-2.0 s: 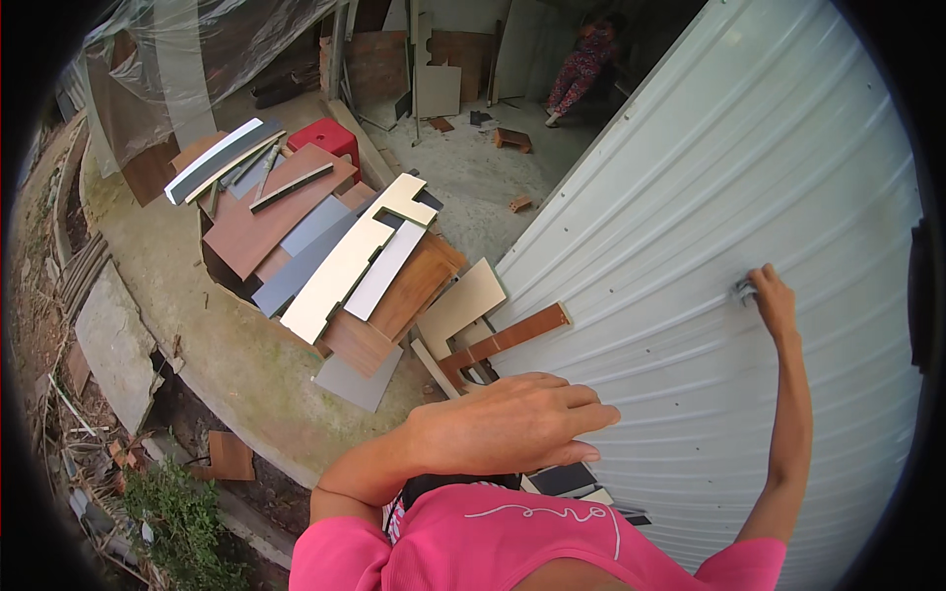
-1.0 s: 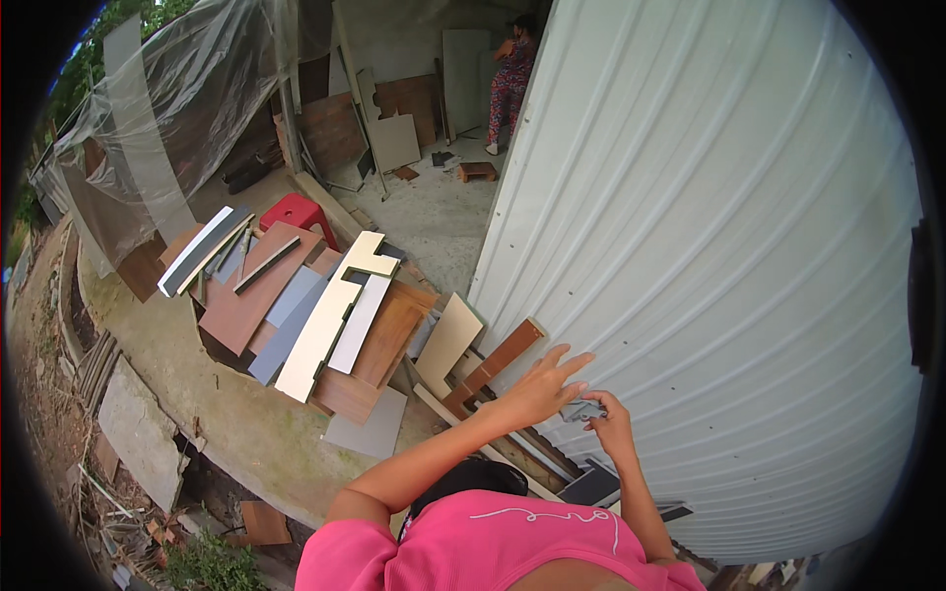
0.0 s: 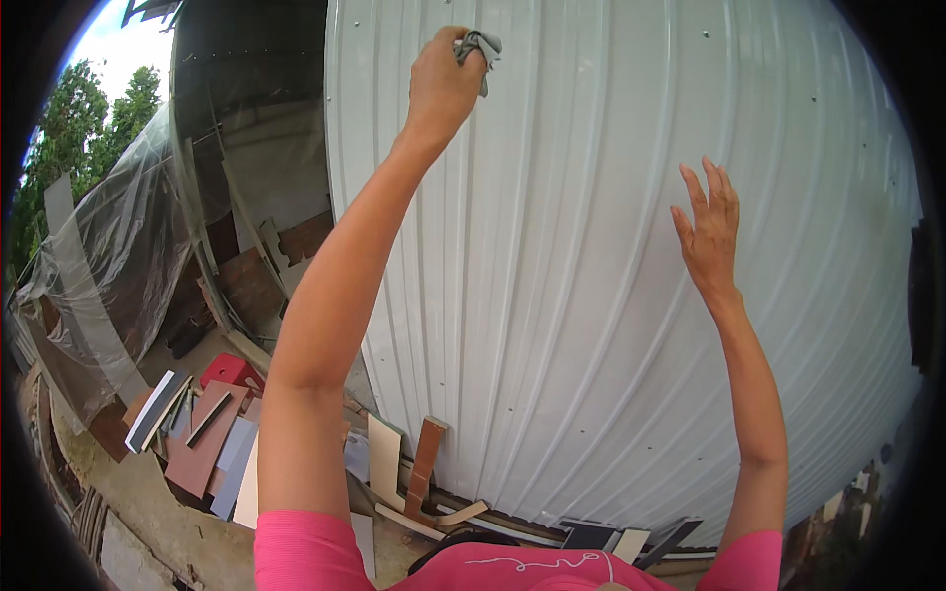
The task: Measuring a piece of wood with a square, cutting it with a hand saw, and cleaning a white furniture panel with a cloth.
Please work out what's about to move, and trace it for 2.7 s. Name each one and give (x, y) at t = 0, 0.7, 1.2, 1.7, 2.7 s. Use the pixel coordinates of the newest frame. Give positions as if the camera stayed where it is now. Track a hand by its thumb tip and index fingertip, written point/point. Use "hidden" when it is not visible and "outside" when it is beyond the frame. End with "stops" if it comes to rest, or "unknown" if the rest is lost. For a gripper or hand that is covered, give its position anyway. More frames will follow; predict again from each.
small grey-blue cloth: (479, 52) (468, 310) (505, 90) (469, 146) (412, 244)
left hand: (478, 55)/(475, 48) (460, 312)/(463, 307) (493, 109)/(500, 101) (406, 14)/(406, 5) (411, 257)/(408, 244)
right hand: (678, 203)/(684, 166) (651, 119)/(645, 91) (672, 125)/(658, 95) (659, 117)/(644, 87) (672, 123)/(664, 90)

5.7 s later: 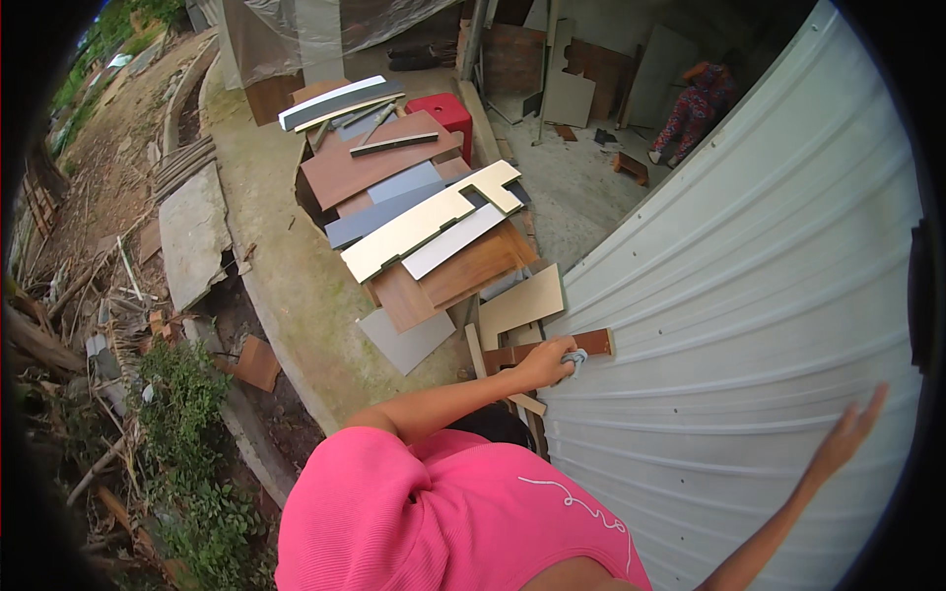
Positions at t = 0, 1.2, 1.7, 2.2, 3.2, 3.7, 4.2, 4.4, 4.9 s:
small grey-blue cloth: (575, 358) (124, 194) (135, 62) (214, 1) outside outside outside outside outside
left hand: (571, 366)/(573, 353) (105, 244)/(101, 244) (83, 137)/(84, 105) (176, 35)/outside outside outside outside outside outside

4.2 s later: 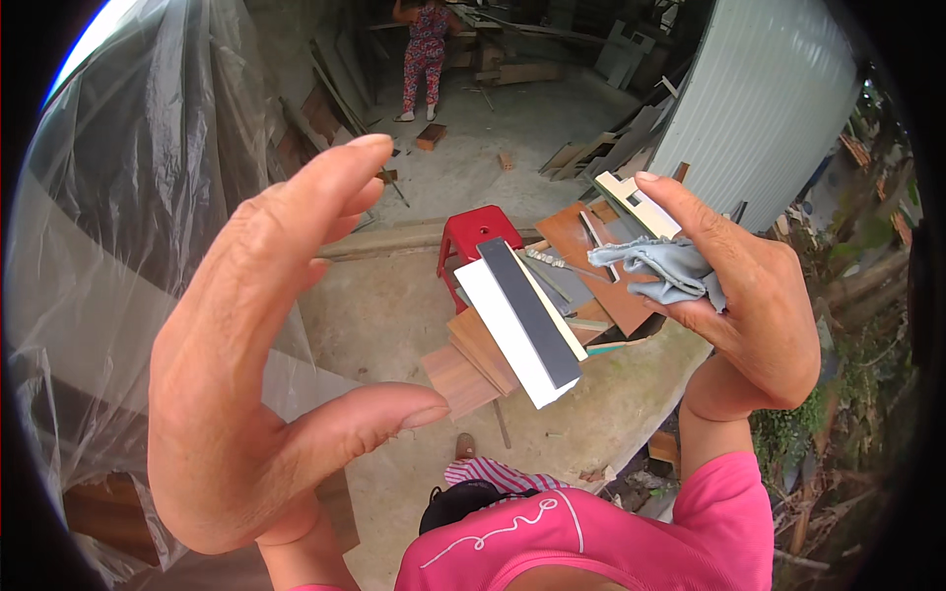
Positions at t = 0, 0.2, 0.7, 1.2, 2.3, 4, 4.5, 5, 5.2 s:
small grey-blue cloth: (665, 270) (657, 226) (658, 157) (531, 31) (439, 7) hidden (570, 29) (589, 20) (593, 23)
left hand: (446, 459)/(318, 146) (430, 307)/(399, 51) (447, 43)/outside (368, 12)/outside (352, 10)/outside unknown
right hand: (663, 298)/(648, 184) (650, 254)/(649, 152) (659, 188)/(655, 106) (535, 47)/outside (435, 19)/outside unknown

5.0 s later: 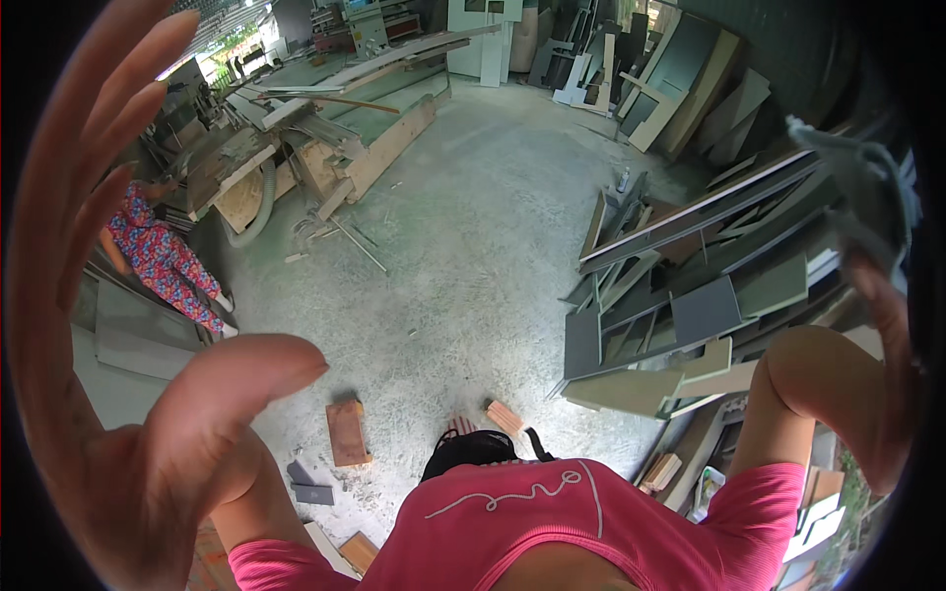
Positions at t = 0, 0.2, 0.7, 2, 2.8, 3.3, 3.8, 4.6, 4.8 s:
small grey-blue cloth: (865, 192) (785, 122) (579, 37) (590, 129) (558, 91) (539, 85) (528, 63) (511, 36) (508, 33)
left hand: (280, 372)/(171, 85) (359, 111)/(369, 18) (425, 18)/outside (506, 99)/(503, 98) (512, 84)/(510, 85) (512, 72)/(510, 74) (515, 58)/(513, 61) (512, 34)/(509, 32) (509, 32)/(507, 31)
right hand: (887, 297)/(898, 250) (806, 181)/(811, 133) (578, 53)/(575, 22) (581, 128)/(584, 131) (554, 89)/(558, 93) (537, 83)/(540, 86) (547, 82)/(551, 85) (512, 37)/(510, 38) (508, 33)/(506, 35)

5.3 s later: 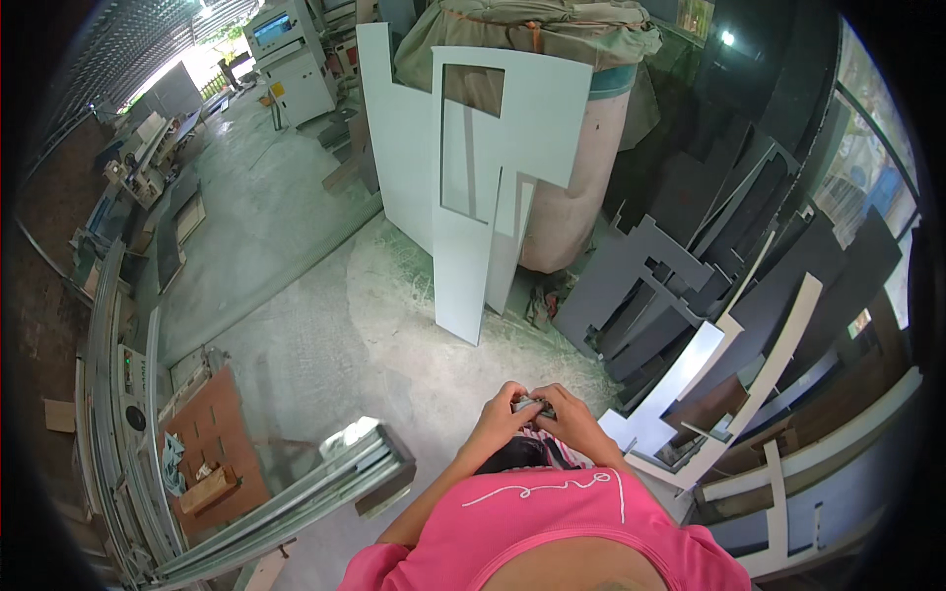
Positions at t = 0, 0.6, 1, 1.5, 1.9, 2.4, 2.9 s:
small grey-blue cloth: (531, 406) (600, 274) (567, 243) (583, 91) (527, 144) (501, 207) (507, 152)
left hand: (537, 408)/(526, 396) (507, 133)/(493, 115) (474, 56)/(469, 53) (503, 67)/(504, 61) (486, 64)/(480, 56) (485, 62)/(480, 53) (438, 60)/(442, 60)
right hand: (538, 421)/(537, 397) (610, 281)/(613, 266) (577, 251)/(581, 237) (585, 96)/(592, 88) (533, 151)/(532, 148) (514, 207)/(513, 202) (508, 155)/(512, 148)

